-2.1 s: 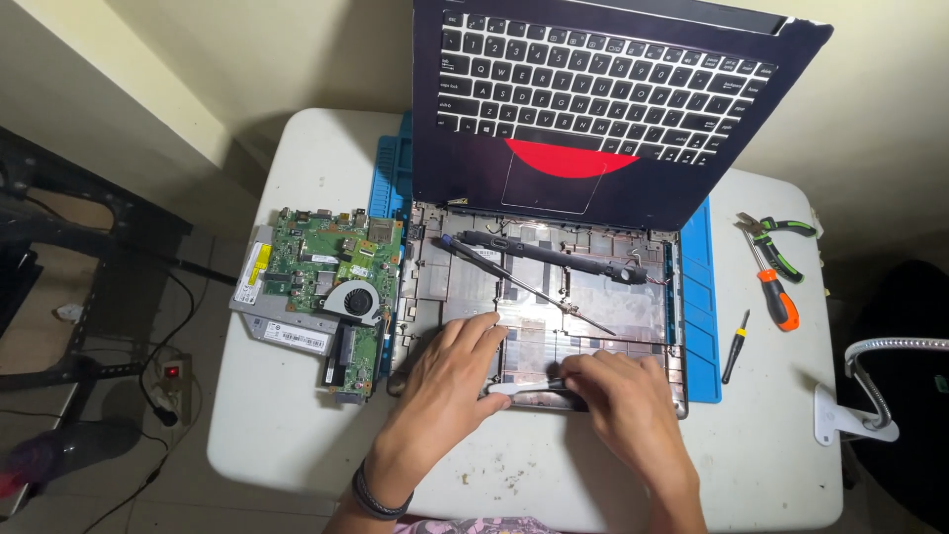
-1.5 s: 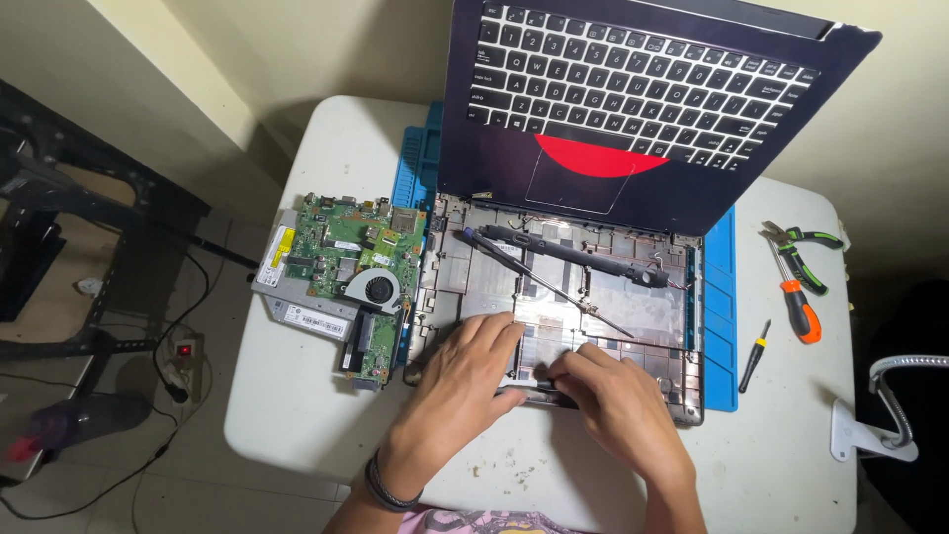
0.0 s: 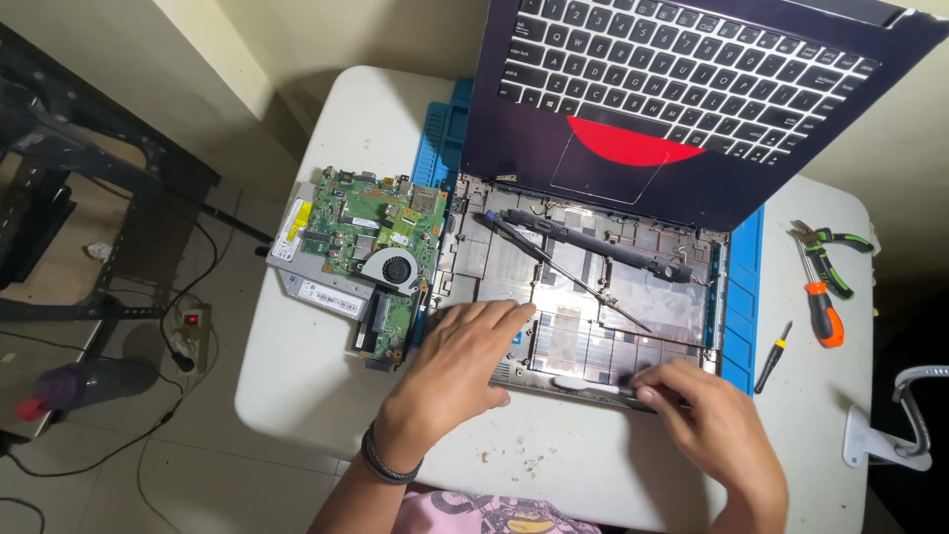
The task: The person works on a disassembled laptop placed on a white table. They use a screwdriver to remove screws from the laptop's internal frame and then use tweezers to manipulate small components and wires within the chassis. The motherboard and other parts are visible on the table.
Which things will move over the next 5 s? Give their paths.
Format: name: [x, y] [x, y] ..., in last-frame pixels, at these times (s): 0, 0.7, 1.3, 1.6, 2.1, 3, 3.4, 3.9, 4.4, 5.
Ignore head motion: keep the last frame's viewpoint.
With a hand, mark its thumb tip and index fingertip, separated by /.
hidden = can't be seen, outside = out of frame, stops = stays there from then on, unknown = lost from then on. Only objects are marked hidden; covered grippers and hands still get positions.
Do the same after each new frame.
black and white toothbrush: [611, 390] [562, 333] [509, 333] [499, 342] [594, 331] [561, 247] [545, 234] [553, 222] [540, 232] [533, 228]
long black speaker bar: [596, 245] [596, 245] [596, 245] [596, 245] [596, 245] [596, 245] [596, 245] [562, 230] [544, 217] [540, 219]
long blue-handled screwdriver: [560, 271] [560, 271] [560, 271] [560, 271] [560, 271] [576, 284] [513, 249] stops
left hand: [503, 401]/[533, 311] [558, 445]/[539, 414] [560, 441]/[538, 412] [566, 444]/[539, 416] [535, 305]/[547, 292] [551, 287]/[569, 282] [550, 286]/[554, 296] [549, 285]/[548, 300] stops
right hand: [642, 392]/[638, 393] [594, 337]/[590, 332] [547, 329]/[535, 325] [524, 340]/[534, 344] [620, 339]/[619, 335] [589, 252]/[584, 248] [568, 238]/[565, 235] [570, 230]/[575, 231] [561, 240]/[559, 243] [551, 233]/[554, 236]

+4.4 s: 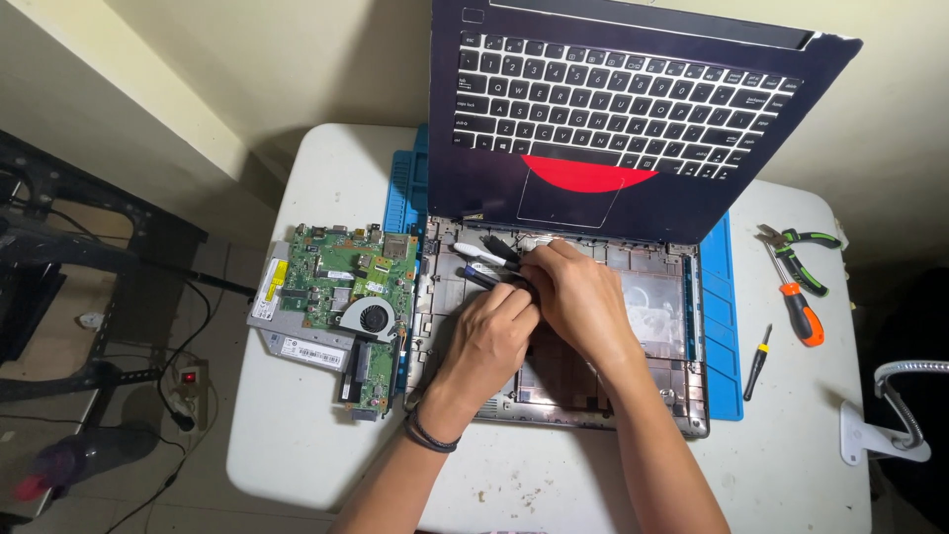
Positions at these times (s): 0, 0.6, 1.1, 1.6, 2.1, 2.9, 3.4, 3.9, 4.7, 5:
black and white toothbrush: [510, 264] [503, 260] [527, 264] [521, 249] [519, 256] [571, 267] [695, 305] [704, 295] [736, 312] [703, 308]
long black speaker bar: [507, 252] [506, 253] [541, 290] [534, 277] [565, 314] stops
long blue-handled screwdriver: [485, 280] [483, 280] [484, 283] [485, 281] [484, 281] [486, 281] [558, 312] stops
left hand: [522, 316]/[522, 332] [525, 316]/[521, 332] [532, 313]/[532, 327] [530, 314]/[529, 327] [527, 315]/[527, 328] [534, 309]/[544, 309] [537, 313]/[557, 298] [537, 316]/[556, 299] [533, 312]/[553, 299] [527, 308]/[546, 305]
right hand: [530, 270]/[530, 272] [521, 264]/[524, 266] [550, 266]/[552, 269] [539, 256]/[544, 262] [532, 259]/[537, 262] [582, 275]/[586, 277] [707, 317]/[704, 316] [707, 309]/[706, 306] [742, 327]/[736, 330] [713, 322]/[708, 321]

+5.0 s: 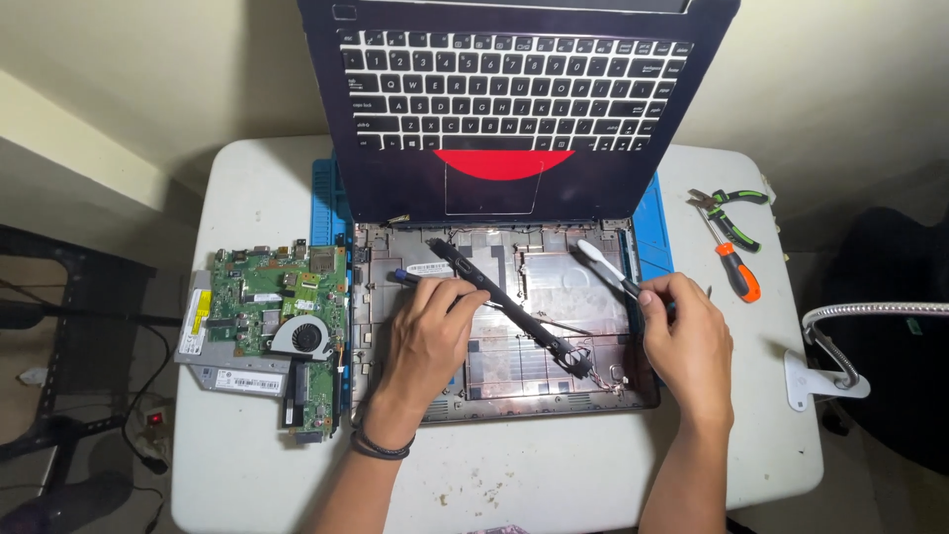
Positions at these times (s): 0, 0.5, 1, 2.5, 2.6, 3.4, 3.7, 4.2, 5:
black and white toothbrush: [626, 283] [560, 280] [591, 295] stops
long black speaker bar: [509, 307] [509, 307] [515, 296] [505, 407] [506, 409] [514, 406] [521, 405] stops
long blue-handled screwdriver: [494, 304] [448, 307] [461, 323] stops
left hand: [467, 304]/[485, 299] [462, 303]/[482, 297] [463, 294]/[474, 286] [476, 375]/[477, 385] [478, 393]/[477, 400] [490, 398]/[483, 410] [477, 391]/[481, 408] [475, 393]/[482, 407] [501, 419]/[490, 409]
right hand: [649, 293]/[645, 293] [560, 300]/[567, 290] [543, 321]/[553, 312] [546, 400]/[550, 400] [546, 394]/[547, 398] [550, 394]/[551, 401] [566, 382]/[570, 397] [565, 404]/[560, 403] [559, 414]/[557, 403]

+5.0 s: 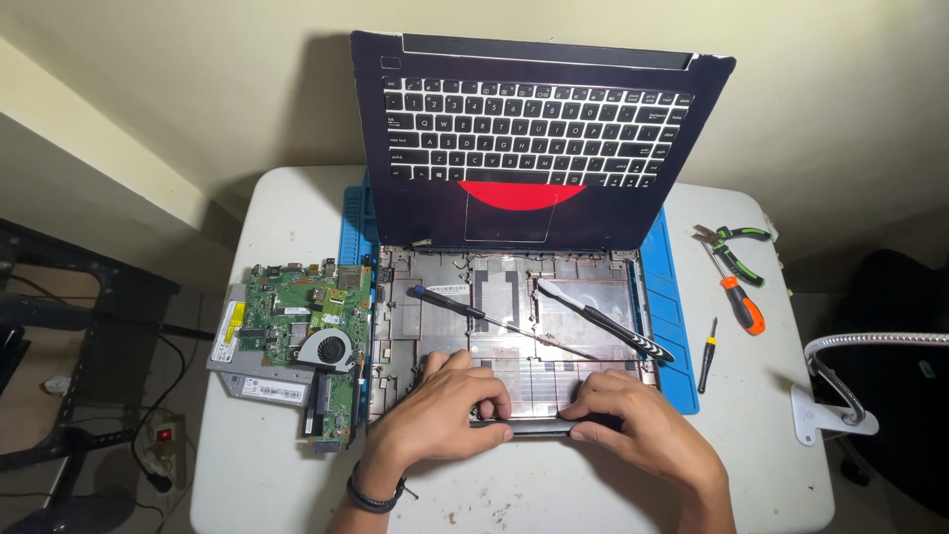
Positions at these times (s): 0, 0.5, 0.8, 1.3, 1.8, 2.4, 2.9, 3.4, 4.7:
long black speaker bar: [534, 427] [535, 427] [536, 425] [531, 352] [499, 291] [520, 340] [522, 392] [520, 416] [527, 428]
left hand: [512, 435]/[501, 426] [509, 440]/[496, 429] [506, 432]/[503, 427] [444, 331]/[474, 326] [510, 338]/[508, 338] [514, 358]/[512, 367] [472, 352]/[488, 360] [473, 394]/[487, 397] [485, 430]/[495, 424]
right hand: [568, 433]/[566, 423] [567, 433]/[581, 431] [573, 430]/[571, 424] [589, 389]/[596, 381] [511, 347]/[529, 335] [552, 335]/[514, 328] [558, 399]/[548, 381] [543, 432]/[533, 406] [571, 430]/[563, 423]

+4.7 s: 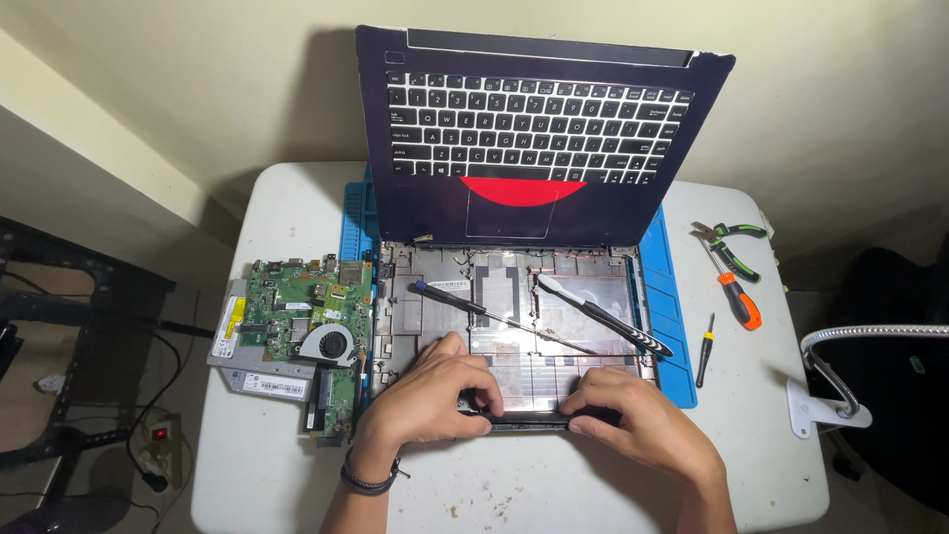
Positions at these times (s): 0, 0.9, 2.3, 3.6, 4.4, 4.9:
long black speaker bar: [526, 423] [534, 423] [540, 421] [542, 421] [546, 420] [552, 420]
left hand: [485, 425]/[495, 419] [489, 420]/[493, 422] [501, 423]/[491, 427] [506, 415]/[495, 420] [503, 419]/[494, 419] [504, 423]/[494, 420]
right hand: [570, 425]/[562, 418] [590, 427]/[577, 417] [596, 422]/[607, 429] [591, 414]/[593, 413] [605, 416]/[606, 410] [620, 417]/[617, 411]

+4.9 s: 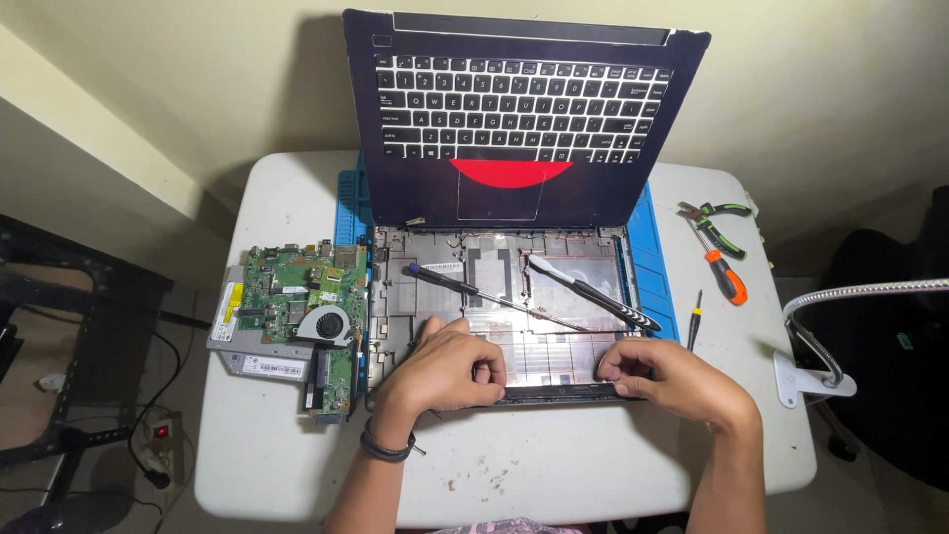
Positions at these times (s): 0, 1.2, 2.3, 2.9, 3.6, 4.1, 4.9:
long black speaker bar: [546, 393] [542, 325] [539, 311] [539, 323] [542, 330] [499, 306] [493, 288]
left hand: [498, 396]/[488, 394] [494, 362]/[506, 348] [439, 292]/[469, 291] [443, 308]/[462, 302] [460, 319]/[467, 311] [458, 304]/[451, 266] [503, 331]/[498, 336]
right hand: [612, 389]/[608, 384] [580, 307]/[579, 286] [582, 330]/[575, 310] [583, 336]/[576, 315] [585, 345]/[580, 314] [541, 342]/[539, 323] [537, 308]/[496, 291]

